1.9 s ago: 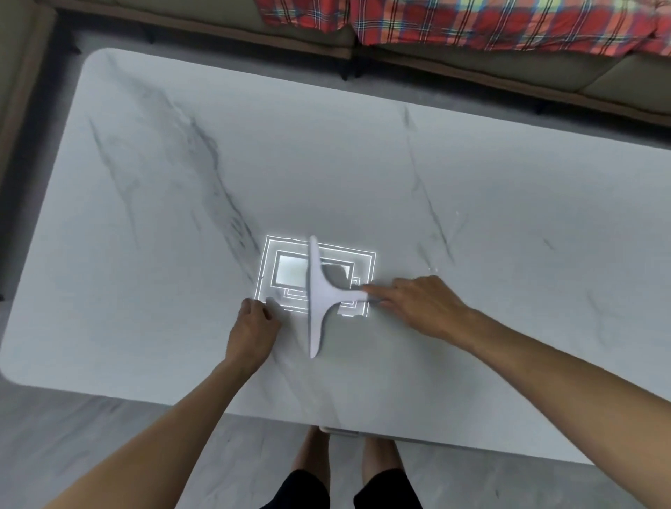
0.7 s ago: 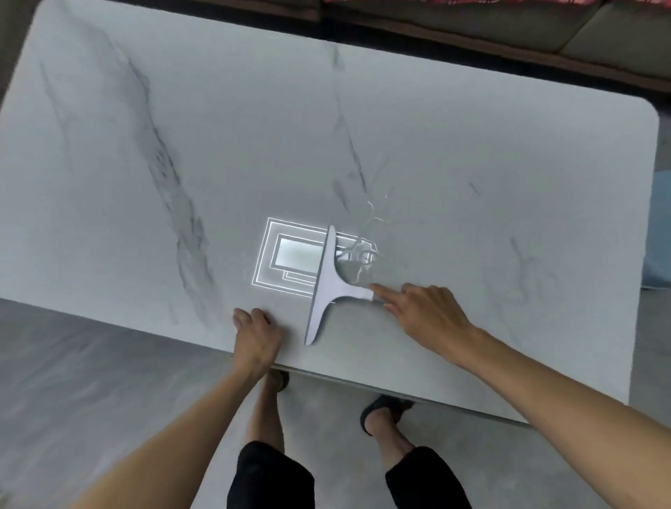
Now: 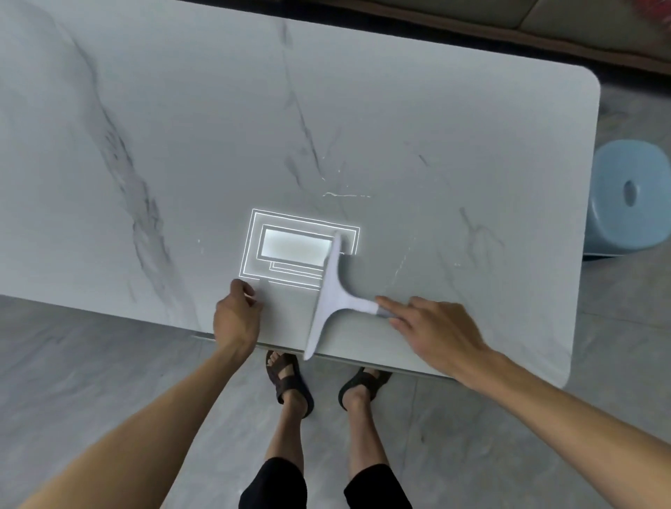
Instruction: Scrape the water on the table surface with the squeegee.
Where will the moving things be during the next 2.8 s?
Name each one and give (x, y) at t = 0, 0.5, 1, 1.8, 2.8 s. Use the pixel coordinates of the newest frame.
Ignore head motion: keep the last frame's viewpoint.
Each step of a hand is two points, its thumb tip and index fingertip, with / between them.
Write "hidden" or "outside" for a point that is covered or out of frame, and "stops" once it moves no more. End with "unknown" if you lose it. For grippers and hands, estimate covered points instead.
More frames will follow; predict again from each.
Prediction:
white plastic squeegee: (335, 298) (353, 315) (263, 312) (317, 255) (333, 277)
left hand: (255, 300)/(250, 295) (275, 318)/(268, 306) (193, 297)/(191, 298) (225, 301)/(220, 285) (185, 295)/(182, 285)
right hand: (391, 319)/(379, 294) (415, 325)/(399, 310) (312, 309)/(299, 299) (369, 267)/(358, 253) (387, 273)/(371, 265)

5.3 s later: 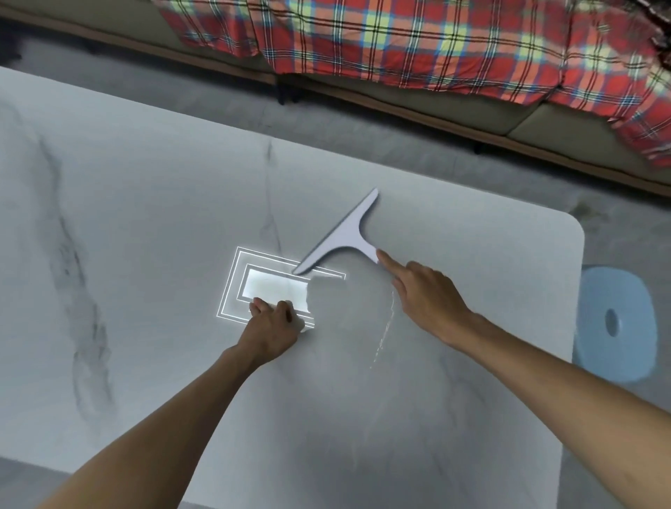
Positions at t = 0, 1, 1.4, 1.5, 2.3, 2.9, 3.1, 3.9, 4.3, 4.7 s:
white plastic squeegee: (349, 235) (410, 194) (457, 254) (468, 200) (525, 226) (461, 307) (448, 252) (469, 399) outside outside
left hand: (287, 326)/(284, 315) (334, 316)/(325, 300) (326, 312)/(318, 296) (328, 312)/(321, 295) (333, 330)/(335, 316) (336, 349)/(342, 335) (320, 354)/(326, 342) (293, 428)/(291, 417) (218, 451)/(230, 446) (229, 502)/(226, 470)
right hand: (400, 280)/(383, 251) (447, 245)/(434, 212) (500, 286)/(484, 253) (494, 244)/(486, 222) (540, 266)/(542, 236) (481, 366)/(479, 324) (469, 297)/(464, 267) (510, 479)/(500, 432) outside outside/(290, 507)

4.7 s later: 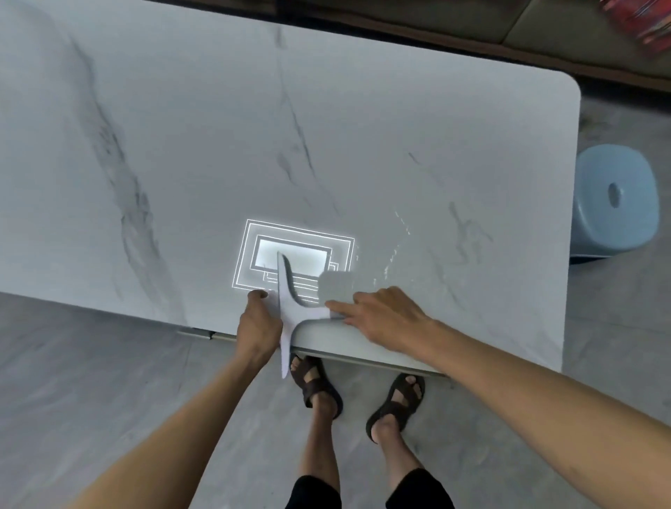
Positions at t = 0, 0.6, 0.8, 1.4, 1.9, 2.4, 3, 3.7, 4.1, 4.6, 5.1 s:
white plastic squeegee: (295, 314) (462, 323) (464, 316) (249, 308) (406, 258) (482, 277) (382, 344) (567, 351) (575, 348) (560, 154) (512, 47)
left hand: (269, 315)/(263, 295) (333, 345)/(328, 325) (333, 333)/(328, 323) (232, 309)/(231, 314) (304, 303)/(307, 292) (349, 286)/(349, 283) (347, 327)/(345, 315) (438, 360)/(425, 337) (434, 343)/(422, 328) (399, 252)/(390, 249) (383, 207)/(375, 203)
right hand: (344, 312)/(324, 298) (525, 339)/(503, 315) (536, 342)/(515, 317) (291, 302)/(279, 293) (472, 283)/(459, 263) (546, 318)/(534, 294) (432, 350)/(412, 335) (641, 372)/(620, 351) (658, 376)/(640, 350) (591, 198)/(576, 178) (532, 76)/(518, 60)

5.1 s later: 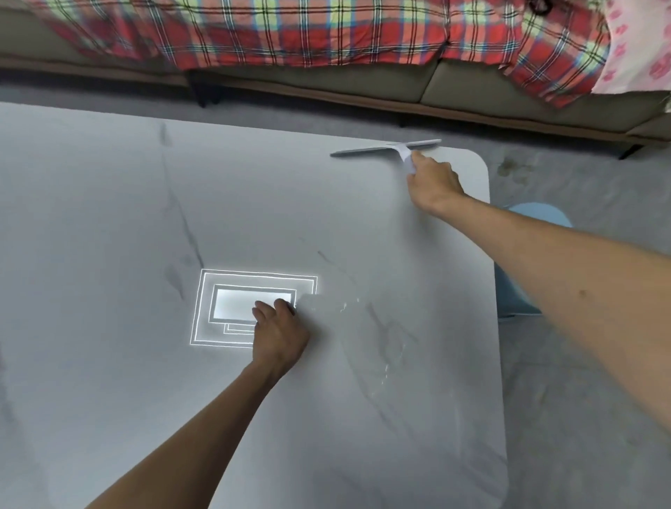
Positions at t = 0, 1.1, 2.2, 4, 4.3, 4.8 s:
white plastic squeegee: (401, 149) (466, 215) (453, 291) (336, 281) (402, 363) (433, 408)
left hand: (290, 325)/(283, 316) (310, 320)/(293, 306) (294, 362)/(297, 345) (280, 385)/(268, 370) (303, 418)/(294, 404) (303, 442)/(299, 437)
right hand: (425, 179)/(411, 159) (484, 255)/(479, 229) (492, 349)/(476, 312) (390, 339)/(364, 301) (474, 413)/(440, 374) (485, 455)/(462, 417)

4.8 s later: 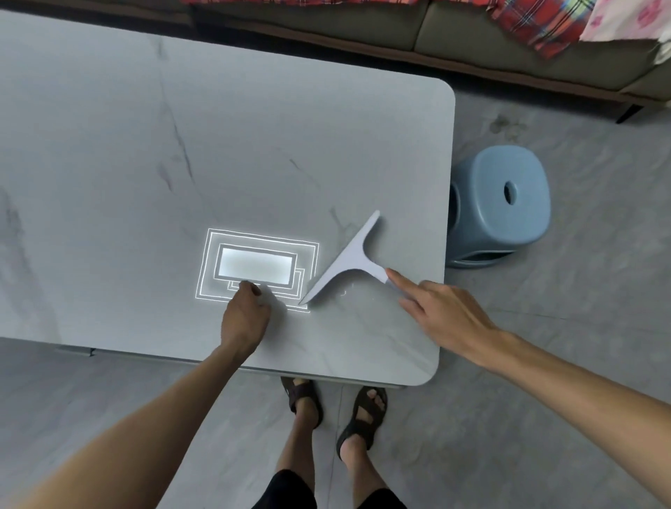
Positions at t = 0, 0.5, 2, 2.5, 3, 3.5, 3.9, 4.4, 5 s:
white plastic squeegee: (355, 259) (282, 316) (353, 380) (407, 363) (473, 370) (298, 383) (323, 332) (478, 343) (267, 384)
left hand: (256, 298)/(254, 297) (252, 327)/(253, 314) (303, 366)/(299, 363) (344, 388)/(340, 366) (356, 384)/(354, 366) (264, 384)/(255, 373) (291, 379)/(279, 362) (358, 378)/(360, 367) (242, 380)/(230, 371)
right hand: (394, 297)/(378, 266) (339, 314)/(310, 302) (400, 375)/(374, 363) (465, 371)/(442, 354) (542, 405)/(517, 379) (347, 365)/(328, 360) (378, 330)/(356, 317) (542, 386)/(523, 359) (318, 363)/(290, 363)

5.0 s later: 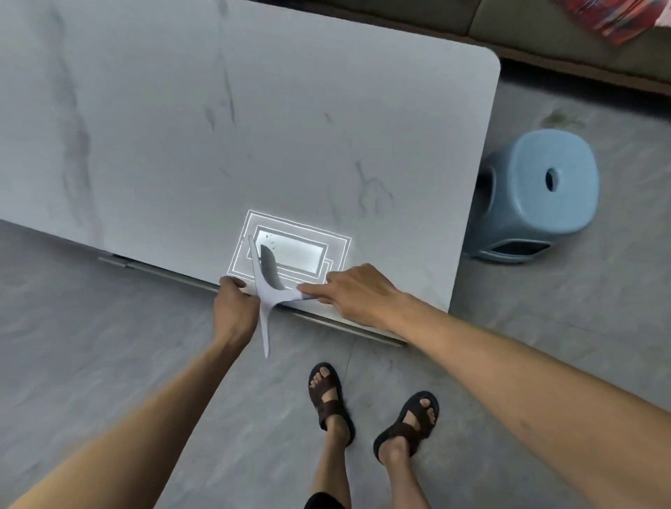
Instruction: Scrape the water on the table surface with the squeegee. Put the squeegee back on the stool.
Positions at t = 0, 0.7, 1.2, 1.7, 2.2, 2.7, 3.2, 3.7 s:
white plastic squeegee: (270, 296) (363, 270) (483, 304) (239, 275) (120, 229) (356, 259) (563, 279) (600, 237)
left hand: (249, 295)/(240, 286) (299, 289)/(300, 281) (341, 307)/(340, 295) (218, 282)/(212, 273) (142, 282)/(134, 272) (314, 274)/(305, 264) (499, 293)/(501, 292) (634, 266)/(626, 281)
right hand: (322, 287)/(295, 282) (423, 294)/(406, 272) (549, 348)/(532, 316) (290, 270)/(272, 261) (169, 226)/(161, 227) (413, 266)/(390, 251) (627, 271)/(596, 259) (649, 298)/(636, 296)

